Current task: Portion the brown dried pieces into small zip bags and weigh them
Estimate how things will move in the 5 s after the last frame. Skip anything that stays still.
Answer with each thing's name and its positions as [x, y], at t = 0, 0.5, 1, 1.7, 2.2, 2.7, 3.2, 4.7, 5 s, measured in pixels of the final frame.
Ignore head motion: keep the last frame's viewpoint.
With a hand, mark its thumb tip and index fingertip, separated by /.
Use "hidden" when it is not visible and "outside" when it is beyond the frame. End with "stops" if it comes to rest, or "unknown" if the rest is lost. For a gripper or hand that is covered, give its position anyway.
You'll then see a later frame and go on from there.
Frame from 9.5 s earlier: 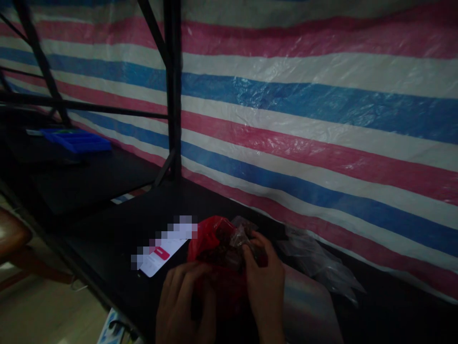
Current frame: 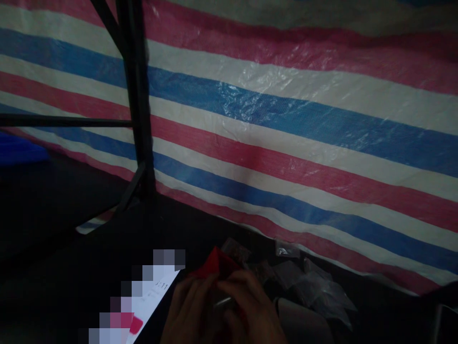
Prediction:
small clear zip bag: [218, 304] [198, 300] [172, 295] [179, 281] [182, 284] [197, 303] [226, 308] outside outside
red plastic bag of brown dried pieces: [215, 282] [215, 282] [210, 286] [208, 285] [213, 291] [213, 309] stops
right hand: [234, 315]/[208, 289] [234, 320]/[210, 304] [246, 297]/[227, 278] [236, 298]/[214, 275] [224, 315]/[206, 292] [239, 309]/[231, 281] [246, 332]/[215, 303] outside/[210, 339] outside/[241, 330]

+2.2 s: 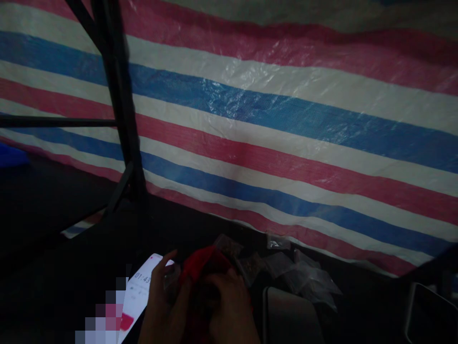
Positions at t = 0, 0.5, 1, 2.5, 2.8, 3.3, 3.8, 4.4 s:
small clear zip bag: [172, 280] [187, 297] [215, 300] [196, 334] [223, 333] outside outside outside
red plastic bag of brown dried pieces: [204, 285] [202, 307] stops
left hand: [190, 268]/[175, 253] [190, 296]/[176, 266] [206, 298]/[208, 264] [203, 323]/[181, 289] [209, 337]/[208, 293] outside/[217, 313] outside/[238, 321] outside/[236, 331]
right hand: [216, 307]/[197, 286] [228, 300]/[220, 274] [233, 320]/[202, 294] outside/[196, 327] [243, 335]/[225, 317] outside/[242, 297] [258, 327]/[251, 285] [258, 335]/[264, 296]

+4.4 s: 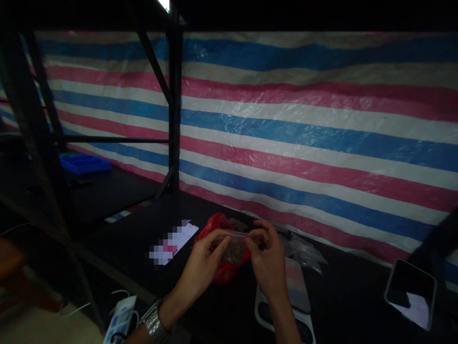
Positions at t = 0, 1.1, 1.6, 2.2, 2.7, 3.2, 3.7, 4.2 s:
small clear zip bag: [235, 247] [220, 245] [215, 242] [214, 253] [190, 240] [202, 249] [195, 244] [203, 246]
left hand: [232, 236]/[235, 237] [217, 234]/[220, 237] [218, 243]/[216, 231] [213, 246]/[222, 244] [198, 236]/[199, 236] [204, 255]/[203, 247] [210, 244]/[205, 236] [209, 248]/[208, 243]
right hand: [247, 238]/[252, 224] [229, 237]/[235, 230] [222, 236]/[226, 232] [221, 245]/[218, 250] [229, 237]/[226, 232] [232, 255]/[220, 243] [225, 258]/[215, 243] [228, 240]/[226, 232]

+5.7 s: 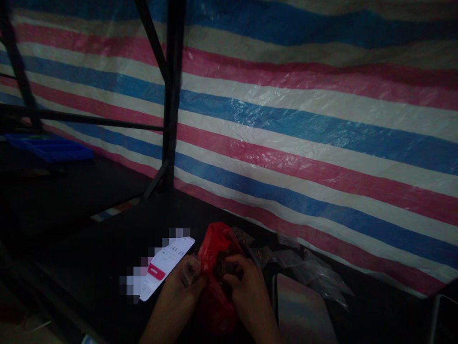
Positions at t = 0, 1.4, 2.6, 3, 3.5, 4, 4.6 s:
small clear zip bag: [190, 272] [196, 274] [205, 280] [204, 276] [208, 275] [220, 272] [314, 321]
left hand: [208, 269]/[200, 276] [199, 266]/[201, 259] [214, 275]/[213, 285] [209, 267]/[214, 272] [213, 267]/[216, 270] [223, 275]/[222, 260] [263, 296]/[258, 265]
right hand: [231, 277]/[223, 264] [233, 272]/[228, 258] [230, 278]/[218, 266] [239, 267]/[233, 252] [235, 270]/[222, 254] [230, 276]/[225, 276] [330, 292]/[317, 292]

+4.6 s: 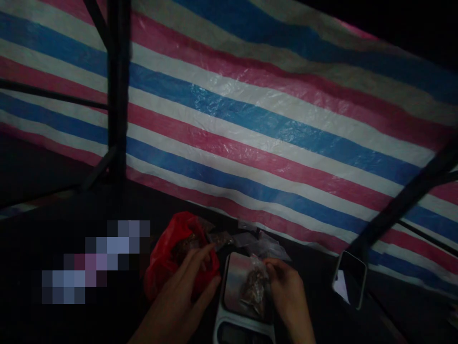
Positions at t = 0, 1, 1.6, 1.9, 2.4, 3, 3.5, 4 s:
small clear zip bag: [255, 286] [254, 289] [248, 281] [206, 263] [190, 265] [194, 256] [192, 253] [181, 266]
left hand: [211, 273]/[211, 247] [193, 270]/[202, 263] [209, 271]/[213, 259] [202, 281]/[205, 268] [193, 286]/[192, 266] [190, 265]/[194, 248] [181, 252]/[191, 241] [183, 247]/[185, 256]
right hand: [268, 261]/[260, 263] [276, 257]/[268, 256] [261, 259]/[256, 265] [214, 244]/[212, 237] [195, 246]/[186, 245] [198, 240]/[199, 235] [200, 243]/[199, 245] [193, 247]/[188, 251]

